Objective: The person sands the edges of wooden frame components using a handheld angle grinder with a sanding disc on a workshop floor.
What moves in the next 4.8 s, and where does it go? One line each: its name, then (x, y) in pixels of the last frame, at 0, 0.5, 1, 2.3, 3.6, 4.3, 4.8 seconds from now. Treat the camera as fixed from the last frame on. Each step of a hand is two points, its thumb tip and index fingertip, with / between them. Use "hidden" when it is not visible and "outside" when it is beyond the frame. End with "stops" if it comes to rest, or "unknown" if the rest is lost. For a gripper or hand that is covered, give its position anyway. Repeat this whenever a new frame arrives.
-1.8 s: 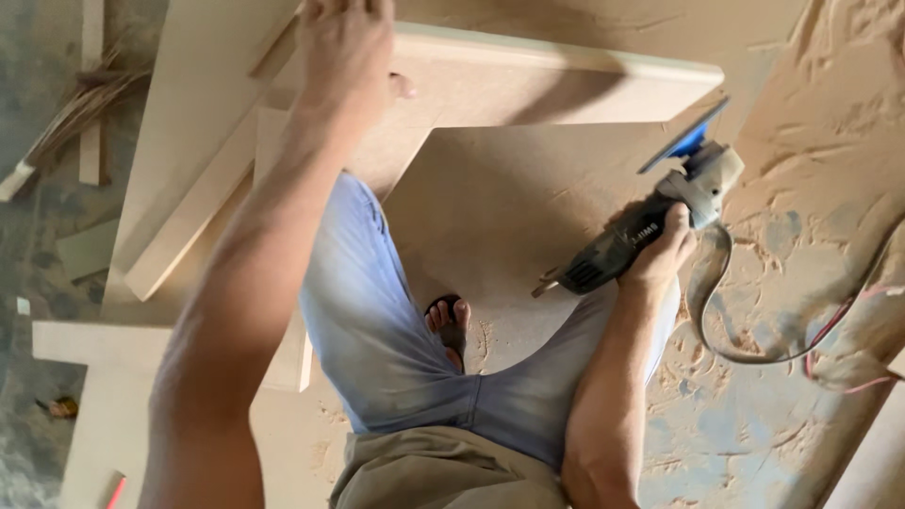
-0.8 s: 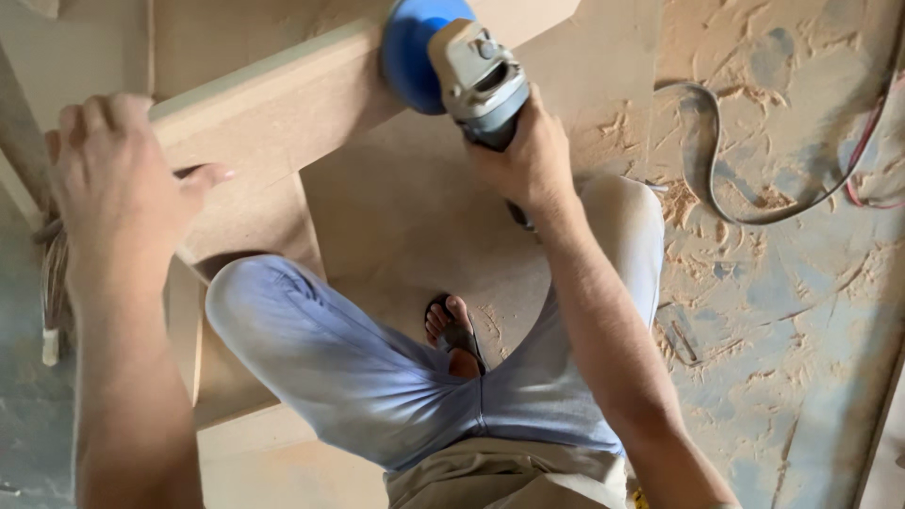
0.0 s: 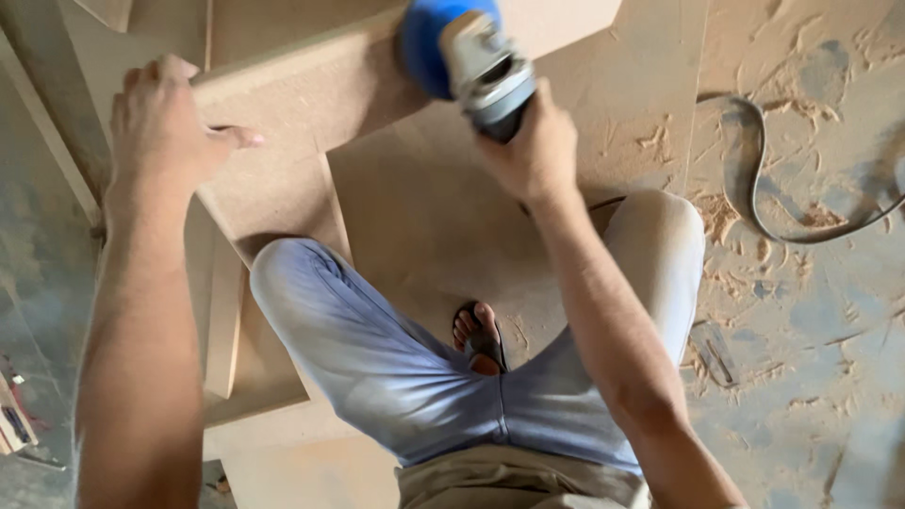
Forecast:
angle grinder with blue sanding disc: (492, 88) (407, 97) (640, 52) (658, 57) (344, 181) (626, 3) (496, 84)
L-shaped wooden frame piece: (311, 107) (302, 106) (327, 100) (331, 105) (337, 101) (320, 171) (328, 135)
left hand: (261, 139)/(183, 67) (268, 130)/(200, 57) (268, 138)/(196, 64) (275, 140)/(202, 64) (151, 189)/(184, 172) (168, 255)/(148, 244) (198, 176)/(222, 162)
right hand: (480, 123)/(522, 89) (414, 138)/(456, 95) (611, 53)/(651, 22) (627, 68)/(663, 37) (379, 226)/(384, 157) (594, 29)/outside (483, 131)/(484, 86)

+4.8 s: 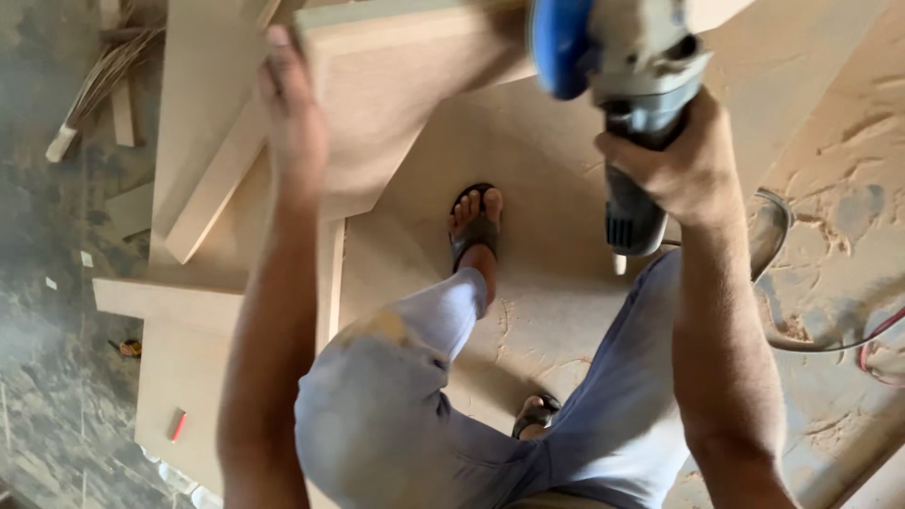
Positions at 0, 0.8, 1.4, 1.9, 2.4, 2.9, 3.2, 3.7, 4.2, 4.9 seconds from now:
angle grinder with blue sanding disc: (639, 99) (529, 97) (676, 79) (584, 108) (707, 88) (494, 119) (635, 87) (742, 127) (706, 160) (669, 187)
L-shaped wooden frame piece: (417, 68) (392, 102) (398, 83) (396, 72) (388, 82) (360, 148) (401, 94) (386, 83) (335, 87) (381, 87)
left hand: (274, 47)/(294, 43) (268, 77)/(302, 91) (227, 81)/(265, 69) (213, 70)/(225, 51) (203, 99)/(198, 75) (281, 86)/(300, 70) (250, 96)/(291, 104) (254, 73)/(249, 70) (228, 63)/(229, 71) (312, 96)/(266, 14)
right hand: (605, 136)/(622, 95) (533, 156)/(560, 86) (642, 108)/(660, 71) (578, 155)/(609, 103) (678, 114)/(706, 72) (481, 175)/(496, 90) (610, 141)/(628, 72) (723, 135)/(735, 111) (698, 163)/(686, 152) (665, 179)/(659, 171)

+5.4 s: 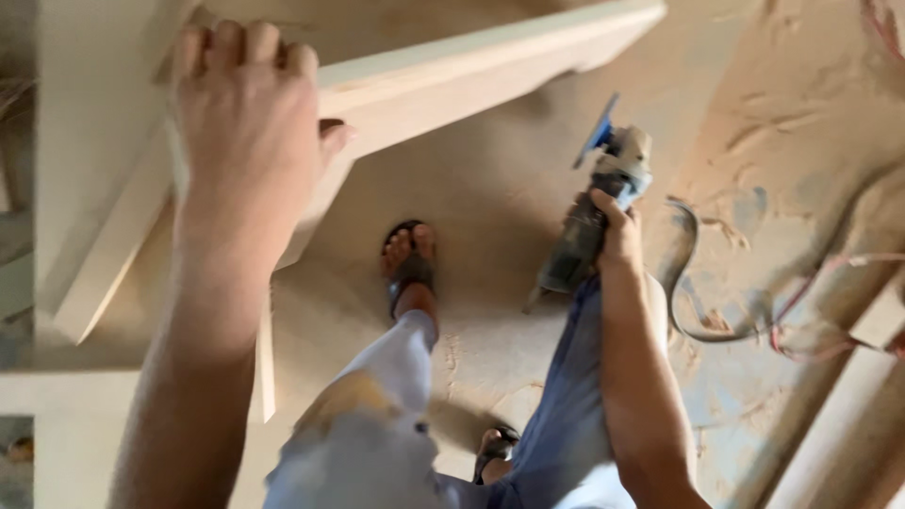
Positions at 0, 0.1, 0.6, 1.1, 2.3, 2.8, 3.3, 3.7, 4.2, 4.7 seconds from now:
angle grinder with blue sanding disc: (601, 198) (595, 194) (594, 182) (599, 172) (352, 152) (560, 112) (529, 119) (463, 130) (619, 101) (437, 122)
L-shaped wooden frame piece: (382, 106) (378, 91) (311, 135) (297, 161) (277, 167) (300, 158) (289, 166) (301, 159) stops
left hand: (349, 131)/(295, 61) (371, 113)/(305, 36) (306, 153)/(229, 113) (287, 164)/(217, 125) (272, 161)/(225, 129) (268, 166)/(211, 136) (264, 169)/(215, 136) (270, 166)/(221, 134) (260, 167)/(223, 132) (281, 161)/(246, 127)
right hand: (598, 196)/(591, 192) (590, 193)/(583, 191) (587, 178)/(578, 178) (619, 168)/(582, 170) (375, 196)/(400, 155) (544, 145)/(585, 109) (514, 150)/(551, 126) (467, 168)/(510, 144) (590, 132)/(624, 102) (446, 163)/(481, 129)

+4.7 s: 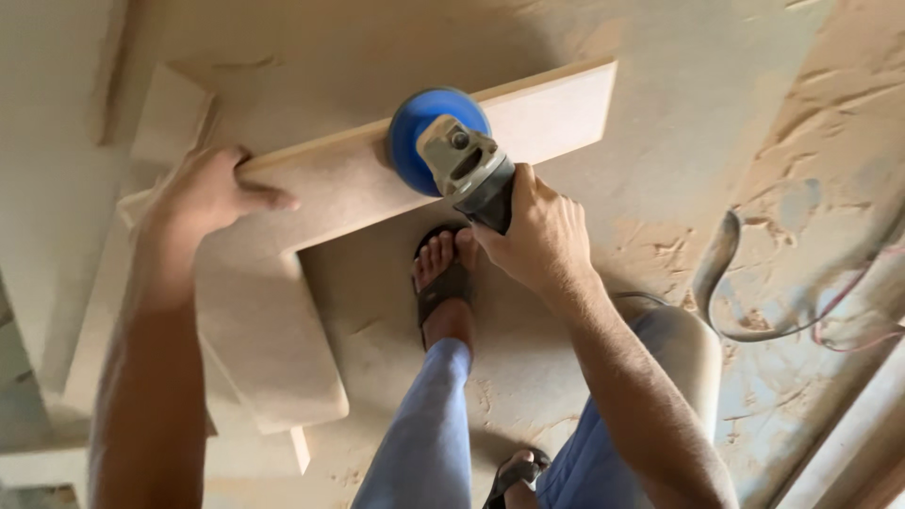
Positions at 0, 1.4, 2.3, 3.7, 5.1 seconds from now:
angle grinder with blue sanding disc: (470, 173) (501, 178) (506, 180) (587, 178) (468, 227)
L-shaped wooden frame piece: (311, 198) (309, 218) (302, 206) (306, 259) (300, 251)
left hand: (295, 212)/(254, 171) (278, 239)/(200, 214) (262, 224)/(205, 194) (290, 308)/(195, 285) (279, 284)/(188, 240)
right hand: (481, 218)/(520, 180) (513, 220)/(549, 186) (511, 218)/(548, 177) (559, 216)/(573, 172) (491, 264)/(518, 216)

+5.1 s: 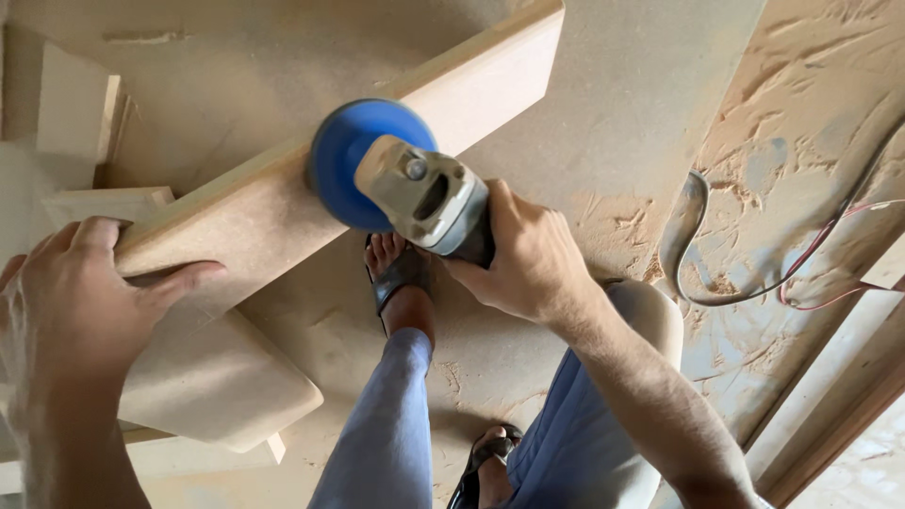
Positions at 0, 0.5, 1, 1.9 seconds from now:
angle grinder with blue sanding disc: (431, 205) (703, 73) (442, 177) (501, 220)
L-shaped wooden frame piece: (247, 240) (254, 223) (244, 216) (290, 275)
left hand: (226, 279)/(112, 236) (210, 271)/(118, 235) (209, 255)/(111, 237) (264, 336)/(157, 307)
right hand: (459, 245)/(485, 191) (654, 107)/(692, 73) (466, 215)/(494, 165) (528, 269)/(541, 203)

